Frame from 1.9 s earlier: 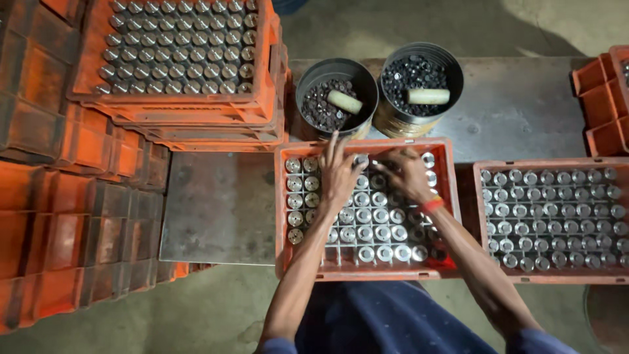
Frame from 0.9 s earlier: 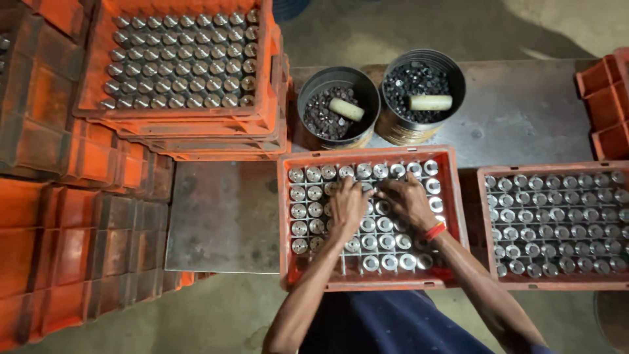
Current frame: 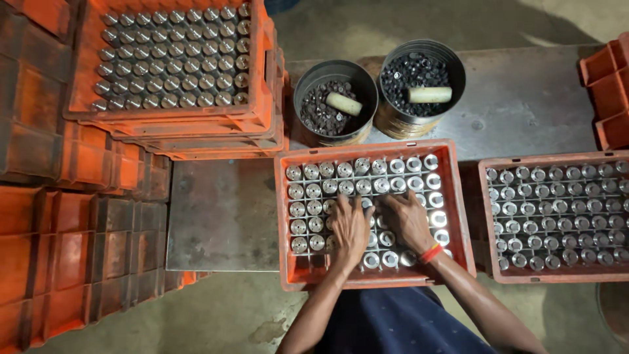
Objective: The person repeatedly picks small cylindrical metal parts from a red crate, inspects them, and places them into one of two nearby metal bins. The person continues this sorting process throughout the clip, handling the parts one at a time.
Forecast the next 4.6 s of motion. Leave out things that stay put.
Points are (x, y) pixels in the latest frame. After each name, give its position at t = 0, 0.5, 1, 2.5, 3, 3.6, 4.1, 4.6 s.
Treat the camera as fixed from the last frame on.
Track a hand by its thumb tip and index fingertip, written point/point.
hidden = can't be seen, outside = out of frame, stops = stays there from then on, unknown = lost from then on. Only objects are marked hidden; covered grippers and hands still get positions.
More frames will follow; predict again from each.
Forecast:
steel cylinder: (366, 204) (363, 225) (365, 205) (365, 205) (365, 205) (365, 205) (365, 205) hidden
steel cylinder: (383, 204) (417, 218) (383, 205) (383, 205) (383, 205) (383, 205) (383, 205) hidden
steel cylinder: hidden hidden hidden (437, 240) (388, 245) hidden hidden hidden
steel cylinder: hidden hidden hidden hidden (391, 265) (429, 248) (393, 255) hidden
left hand: (370, 209)/(355, 199) (366, 207)/(360, 199) (367, 228)/(358, 217) (351, 244)/(364, 230) (371, 272)/(375, 259) (356, 247)/(376, 246) (374, 248)/(379, 241) (402, 164)/(391, 152)
right hand: (383, 213)/(381, 201) (412, 207)/(411, 193) (388, 230)/(386, 217) (435, 236)/(426, 220) (397, 270)/(394, 257) (431, 250)/(421, 239) (403, 250)/(401, 240) (412, 168)/(411, 158)

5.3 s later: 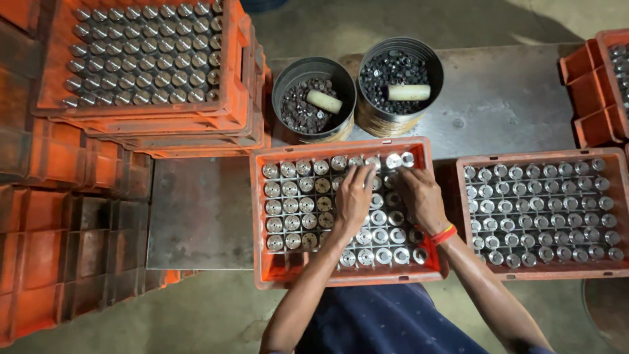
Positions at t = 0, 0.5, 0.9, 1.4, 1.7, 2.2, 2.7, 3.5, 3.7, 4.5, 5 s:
steel cylinder: (392, 181) (435, 179) (392, 183) (391, 180) (391, 180) (391, 180) (391, 180) (391, 180) (391, 180) hidden hidden
steel cylinder: hidden hidden hidden (409, 198) (423, 221) (397, 203) (393, 198) (393, 198) (393, 198) hidden hidden
steel cylinder: hidden hidden hidden hidden hidden hidden hidden hidden (397, 237) (408, 244) (399, 236)
left hand: (374, 179)/(373, 167) (367, 180)/(369, 173) (370, 204)/(375, 185) (379, 206)/(370, 196) (383, 211)/(372, 192) (382, 227)/(368, 214) (385, 223)/(372, 214) (380, 239)/(382, 224) (385, 243)/(371, 230) (385, 250)/(377, 233) (378, 263)/(382, 251)
right hand: (398, 184)/(399, 167) (443, 174)/(439, 169) (402, 200)/(398, 180) (420, 205)/(422, 193) (408, 222)/(414, 204) (402, 225)/(400, 204) (398, 226)/(396, 214) (411, 250)/(405, 225) (401, 252)/(396, 233) (406, 252)/(413, 232) (402, 269)/(397, 255)

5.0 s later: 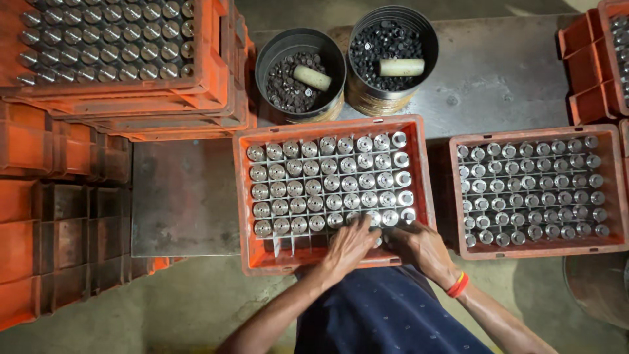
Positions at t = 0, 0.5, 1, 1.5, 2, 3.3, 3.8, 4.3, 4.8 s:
steel cylinder: (392, 237) (431, 237) (393, 240) (393, 240) hidden hidden hidden hidden hidden
steel cylinder: hidden hidden hidden (442, 248) (413, 241) hidden hidden hidden hidden
steel cylinder: hidden hidden hidden hidden hidden (396, 140) (396, 140) (395, 137) (384, 151)
steel cylinder: hidden hidden hidden hidden hidden (397, 160) (397, 160) (416, 167) (436, 175)
left hand: (370, 244)/(373, 232) (374, 233)/(383, 229) (397, 226)/(404, 216) (409, 211)/(407, 203) (413, 222)/(416, 213) (406, 180)/(396, 170) (401, 190)/(398, 173) (404, 140)/(392, 123) (375, 128)/(392, 136)
right hand: (393, 249)/(389, 236) (421, 235)/(420, 216) (424, 247)/(405, 232) (458, 243)/(447, 225) (423, 255)/(414, 235) (414, 209)/(422, 194) (405, 220)/(413, 202) (398, 162)/(404, 147) (422, 177)/(429, 159)

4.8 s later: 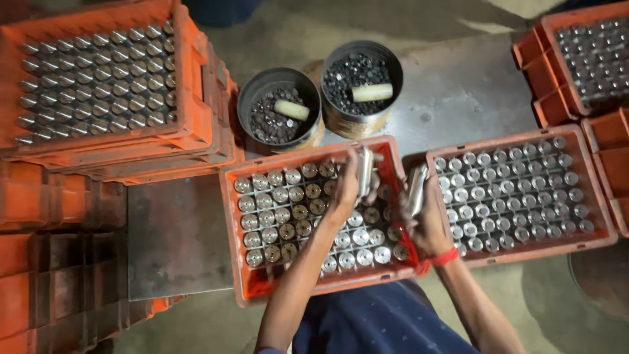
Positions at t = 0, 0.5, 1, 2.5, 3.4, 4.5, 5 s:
steel cylinder: (365, 172) (379, 156) hidden hidden hidden hidden hidden
steel cylinder: (417, 190) (383, 174) hidden hidden hidden hidden hidden
handful of small dark metal parts: hidden hidden hidden (287, 112) (291, 263) (254, 267) (248, 257)
left hand: (353, 151)/(371, 156) (331, 181)/(332, 172) (215, 264)/(212, 259) (218, 266)/(216, 260) (291, 237)/(295, 230) (240, 254)/(252, 251) (235, 244)/(247, 240)
right hand: (403, 192)/(408, 175) (394, 205)/(392, 180) (330, 187)/(331, 153) (271, 113)/(271, 105) (277, 256)/(272, 248) (275, 254)/(272, 247) (272, 263)/(266, 256)

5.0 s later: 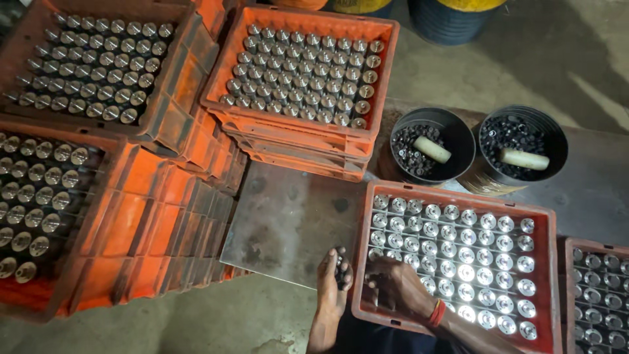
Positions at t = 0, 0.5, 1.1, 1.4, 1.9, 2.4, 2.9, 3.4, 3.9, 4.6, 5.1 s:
handful of small dark metal parts: (341, 269) (352, 272) (341, 274) (346, 276) (343, 280) (374, 283) (356, 273) (371, 264) (360, 272) (365, 292) (404, 312)
left hand: (333, 252)/(344, 252) (348, 252)/(357, 244) (332, 257)/(341, 259) (341, 258)/(348, 257) (339, 260)/(349, 262) (361, 262)/(361, 259) (345, 252)/(357, 260) (364, 246)/(367, 241) (353, 254)/(360, 255) (352, 271)/(362, 277) (399, 288)/(403, 274)
right hand: (372, 286)/(366, 276) (373, 263)/(370, 254) (387, 264)/(387, 256) (374, 259)/(374, 248) (388, 250)/(388, 244) (382, 261)/(379, 252) (382, 227)/(385, 222) (385, 255)/(385, 247) (385, 204)/(386, 198) (395, 302)/(394, 290) (408, 306)/(407, 296)

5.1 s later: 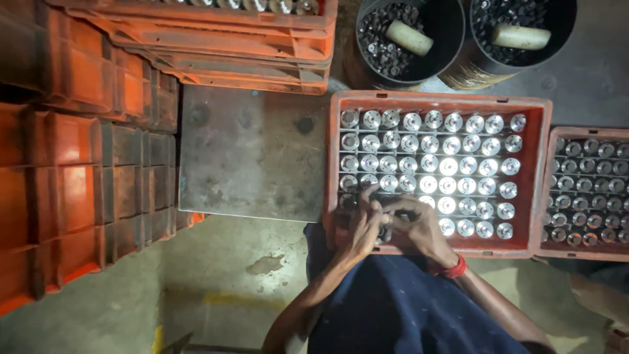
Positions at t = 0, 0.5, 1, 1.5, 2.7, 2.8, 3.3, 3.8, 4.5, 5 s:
handful of small dark metal parts: (381, 224) (362, 218) (369, 221) (395, 226) (405, 225) (393, 219) (388, 219) (382, 220) (407, 235) (409, 231)
left hand: (375, 202)/(379, 187) (358, 199)/(367, 198) (365, 202)/(380, 206) (401, 212)/(401, 198) (400, 209)/(403, 199) (385, 207)/(390, 202) (379, 178)/(374, 171) (375, 203)/(389, 206) (409, 217)/(415, 212) (411, 214)/(421, 208)
right hand: (386, 218)/(384, 208) (386, 210)/(387, 199) (412, 213)/(414, 202) (412, 221)/(405, 206) (414, 221)/(412, 211) (419, 225)/(417, 217) (402, 228)/(404, 213) (443, 230)/(445, 220) (439, 224)/(438, 213) (440, 212)/(438, 202)

